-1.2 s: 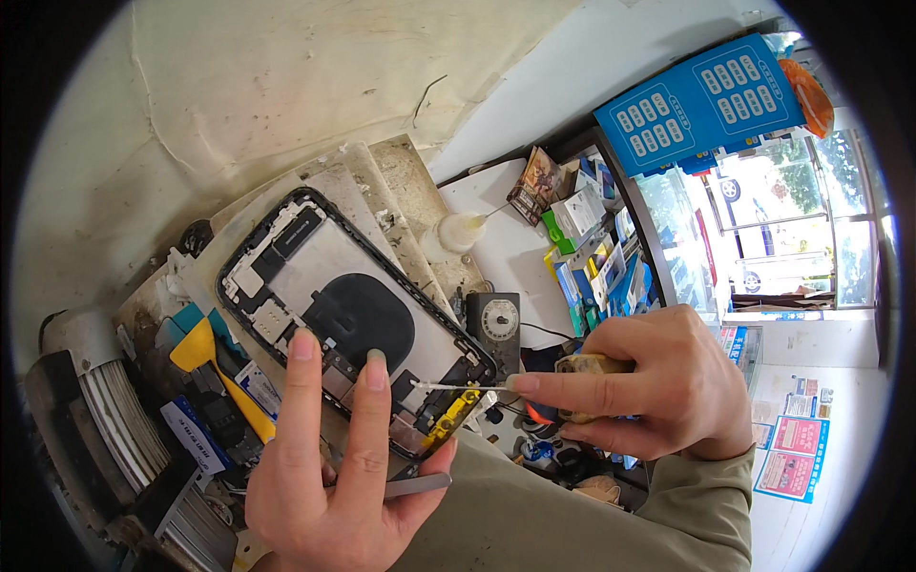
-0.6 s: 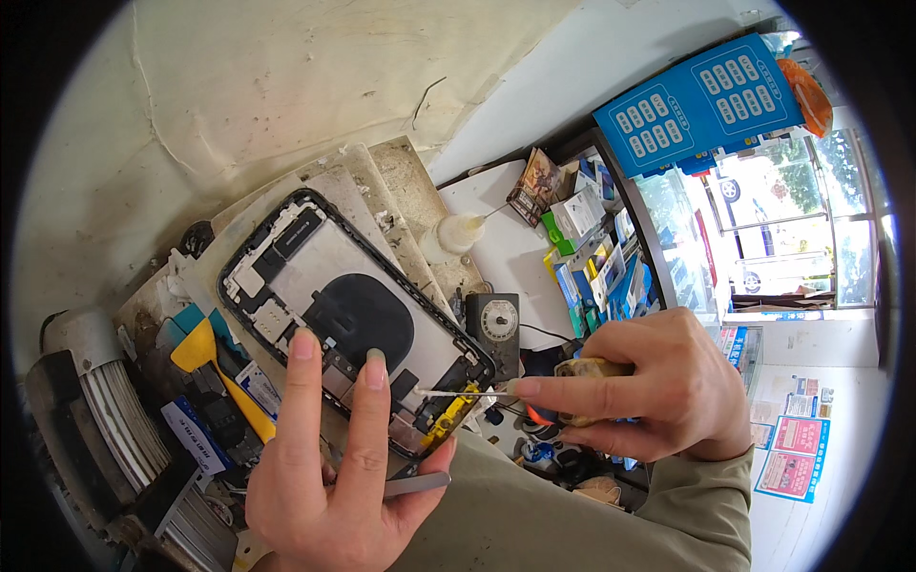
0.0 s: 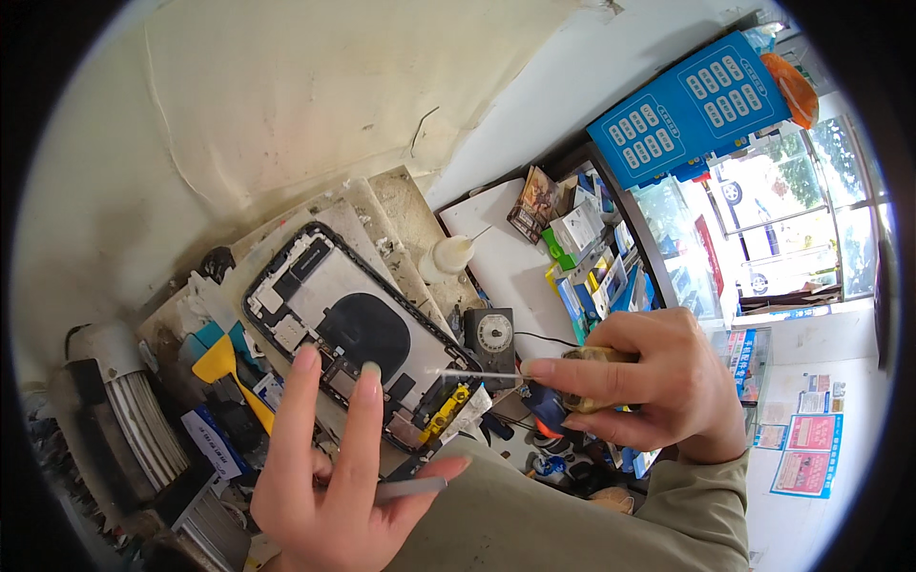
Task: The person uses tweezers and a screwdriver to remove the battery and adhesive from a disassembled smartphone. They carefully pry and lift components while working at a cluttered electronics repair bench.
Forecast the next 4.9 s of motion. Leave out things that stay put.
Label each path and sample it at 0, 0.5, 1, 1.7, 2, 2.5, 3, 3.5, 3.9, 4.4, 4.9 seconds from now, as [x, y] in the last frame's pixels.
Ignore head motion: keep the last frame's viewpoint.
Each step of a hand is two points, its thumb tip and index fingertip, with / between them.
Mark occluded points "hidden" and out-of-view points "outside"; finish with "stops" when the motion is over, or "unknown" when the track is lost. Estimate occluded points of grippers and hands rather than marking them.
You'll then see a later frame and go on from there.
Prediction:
yellow electric screwdriver with thin shaft: [590, 378] [548, 557] [542, 565] [470, 525] [390, 533] [358, 523] [362, 514] [366, 518] [432, 545] [577, 435] [574, 403]
metal tweezers: [398, 489] hidden hidden [300, 570] [260, 557] [225, 532] [231, 521] [215, 507] [164, 499] [269, 512] [377, 504]
left hand: [423, 450]/[370, 386] outside outside [357, 533]/[337, 498] [279, 519]/[290, 485] [214, 482]/[241, 444] [239, 469]/[261, 450] [219, 444]/[243, 425] [158, 436]/[144, 382] [278, 462]/[281, 455] [434, 464]/[355, 388]
right hand: [574, 421]/[534, 379] [556, 550]/outside [562, 563]/outside [454, 553]/[428, 478] [384, 558]/[353, 492] [359, 549]/[329, 484] [359, 539]/[337, 470] [363, 541]/[347, 473] [431, 568]/[403, 506] [554, 488]/[547, 388] [562, 444]/[512, 393]

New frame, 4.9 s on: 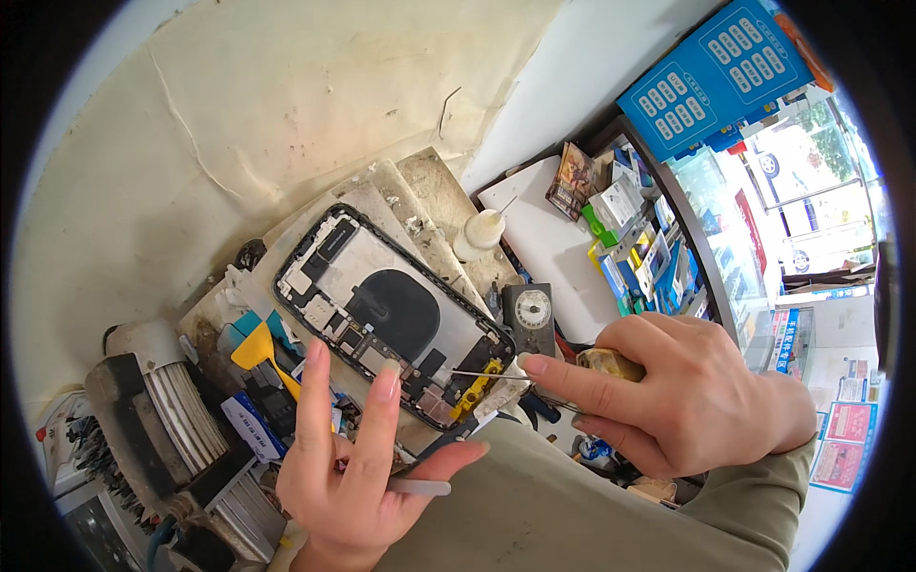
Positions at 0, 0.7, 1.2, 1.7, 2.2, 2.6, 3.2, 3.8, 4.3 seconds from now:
yellow electric screwdriver with thin shaft: [607, 378] [590, 370] [591, 375] [595, 374] [594, 376] [591, 375] [683, 231] [431, 175] [349, 301]
metal tweezers: [404, 486] [399, 474] [399, 473] [399, 472] [398, 472] [400, 472] [403, 472] outside hidden
left hand: [464, 445]/[379, 369] [451, 433]/[373, 363] stops
right hand: [596, 423]/[540, 368] [597, 422]/[531, 378] [591, 428]/[530, 382] [595, 426]/[532, 383] [592, 429]/[531, 385] [588, 428]/[528, 382] [649, 267]/[630, 177] [413, 178]/[418, 150] [375, 526]/[332, 504]

